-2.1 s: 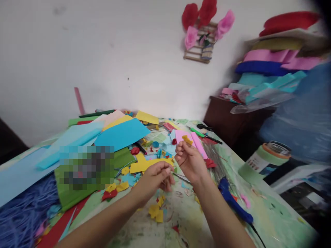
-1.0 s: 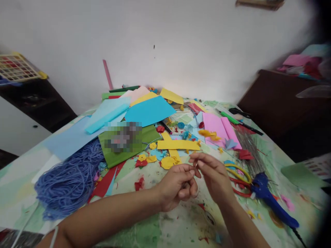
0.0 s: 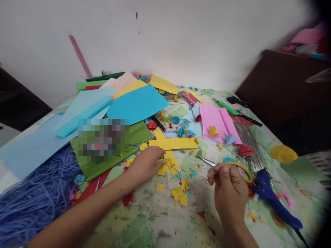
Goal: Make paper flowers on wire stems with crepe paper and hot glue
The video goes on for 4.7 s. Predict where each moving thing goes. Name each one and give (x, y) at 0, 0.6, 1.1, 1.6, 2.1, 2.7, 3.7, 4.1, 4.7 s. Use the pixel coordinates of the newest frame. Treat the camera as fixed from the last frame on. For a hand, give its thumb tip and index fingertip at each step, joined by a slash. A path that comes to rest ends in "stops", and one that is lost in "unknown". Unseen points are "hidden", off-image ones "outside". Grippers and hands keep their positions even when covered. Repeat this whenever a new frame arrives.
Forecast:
yellow paper flower on wire stem: (283, 154) (260, 146) outside outside outside (258, 174) (247, 159) (260, 154) (233, 164)
yellow paper petal cutout: (163, 169) (169, 170) (173, 170) (173, 171) (175, 174) (192, 179) (208, 172) hidden hidden
left hand: (166, 162)/(166, 158) (164, 163)/(164, 166) (169, 168)/(171, 168) (172, 167)/(167, 175) (176, 169)/(172, 176) (184, 186)/(187, 183) (187, 189)/(186, 163) (184, 192)/(189, 189) (195, 195)/(200, 187)
right hand: (222, 167)/(214, 172) (220, 169)/(212, 172) (222, 172)/(216, 173) (213, 182)/(206, 179) (203, 181)/(198, 180) (199, 174)/(195, 175) (203, 175)/(195, 174) (252, 166)/(245, 170) (231, 170)/(228, 174)

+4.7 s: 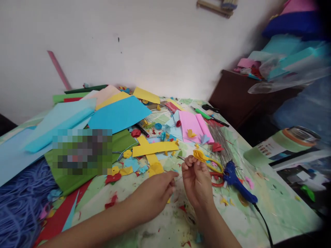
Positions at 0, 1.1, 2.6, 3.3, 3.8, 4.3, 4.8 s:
yellow paper flower on wire stem: (200, 156) (193, 157) (194, 157) (188, 158) (185, 157) (175, 151) (176, 164)
blue hot glue gun: (236, 181) (236, 181) (236, 181) (236, 181) (236, 181) (230, 171) (236, 171)
left hand: (173, 188)/(178, 181) (182, 184)/(188, 183) (51, 157)/(62, 156) (172, 184)/(174, 178) (170, 172)/(173, 175) (158, 167)/(158, 165) (151, 188)/(162, 182)
right hand: (197, 159)/(196, 164) (191, 161)/(189, 160) (193, 159)/(192, 162) (184, 161)/(184, 160) (182, 160)/(182, 160) (228, 180)/(226, 168) (234, 181)/(239, 169)

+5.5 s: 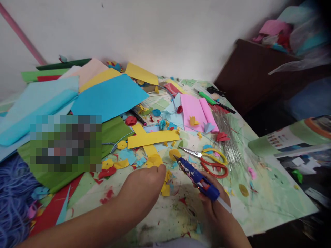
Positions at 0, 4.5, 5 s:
yellow paper flower on wire stem: (175, 155) (206, 172) hidden
blue hot glue gun: (199, 180) (209, 160) (209, 160)
left hand: (149, 180)/(159, 176) (177, 191)/(175, 189) (181, 193)/(176, 187)

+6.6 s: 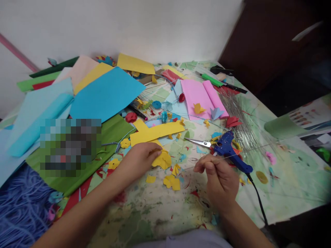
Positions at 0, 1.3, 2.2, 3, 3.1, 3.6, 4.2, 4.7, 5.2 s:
yellow paper flower on wire stem: (248, 150) (241, 171) (193, 57) (294, 127) (294, 128) (235, 141) (222, 135) (218, 135) (215, 135)
yellow paper petal cutout: (162, 160) (176, 175) (183, 158) hidden hidden hidden hidden hidden hidden
left hand: (159, 151)/(162, 152) (178, 165)/(181, 162) (181, 172)/(185, 175) (163, 174)/(178, 165) (159, 171)/(172, 167) (173, 179)/(180, 174) (166, 189)/(176, 178) (172, 189)/(181, 190) (167, 185)/(176, 181)
right hand: (205, 162)/(198, 169) (184, 173)/(177, 173) (185, 178)/(181, 160) (277, 133)/(260, 141) (286, 135)/(270, 143) (233, 151)/(224, 159) (225, 136)/(213, 141) (210, 140)/(205, 140) (207, 142)/(205, 143)

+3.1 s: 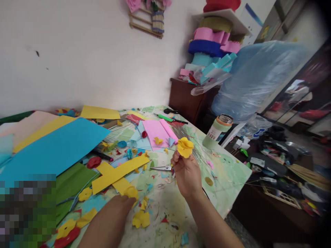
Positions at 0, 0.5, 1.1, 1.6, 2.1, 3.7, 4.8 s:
yellow paper flower on wire stem: (185, 146) (165, 160) (162, 158) (160, 158) (160, 159) (148, 187) hidden
smartphone: (22, 209) (22, 209) (22, 209) (22, 209) (22, 209) (22, 209) (10, 204)
left hand: (125, 207)/(139, 200) (137, 208)/(145, 202) (131, 221)/(142, 208) (135, 216)/(146, 217) (131, 216)/(143, 211) (112, 228)/(130, 210) (37, 212)/outside
right hand: (184, 150)/(181, 156) (164, 166)/(162, 173) (166, 158)/(161, 163) (159, 163)/(156, 164) (157, 165)/(157, 167) (149, 175)/(151, 180) unknown

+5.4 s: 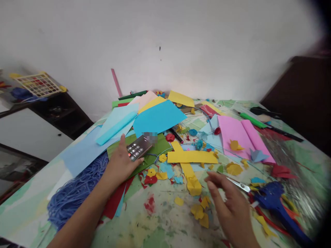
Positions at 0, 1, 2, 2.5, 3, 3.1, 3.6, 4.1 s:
yellow paper flower on wire stem: (234, 169) (234, 169) (234, 169) (234, 171) (233, 160) (240, 153) (304, 175) (305, 176)
smartphone: (140, 147) (206, 188) (191, 177) (138, 143) (148, 152) stops
left hand: (143, 156)/(124, 134) (205, 215)/(179, 163) (182, 182)/(181, 173) (133, 146)/(134, 145) (129, 147)/(129, 150) (129, 150)/(128, 154) (196, 208)/(200, 197) (198, 210)/(201, 206)
right hand: (209, 184)/(208, 174) (228, 185)/(226, 163) (230, 174)/(218, 162) (231, 174)/(236, 184) (233, 173)/(231, 179) (237, 170)/(235, 177) (285, 182)/(280, 190) (295, 183)/(287, 190)

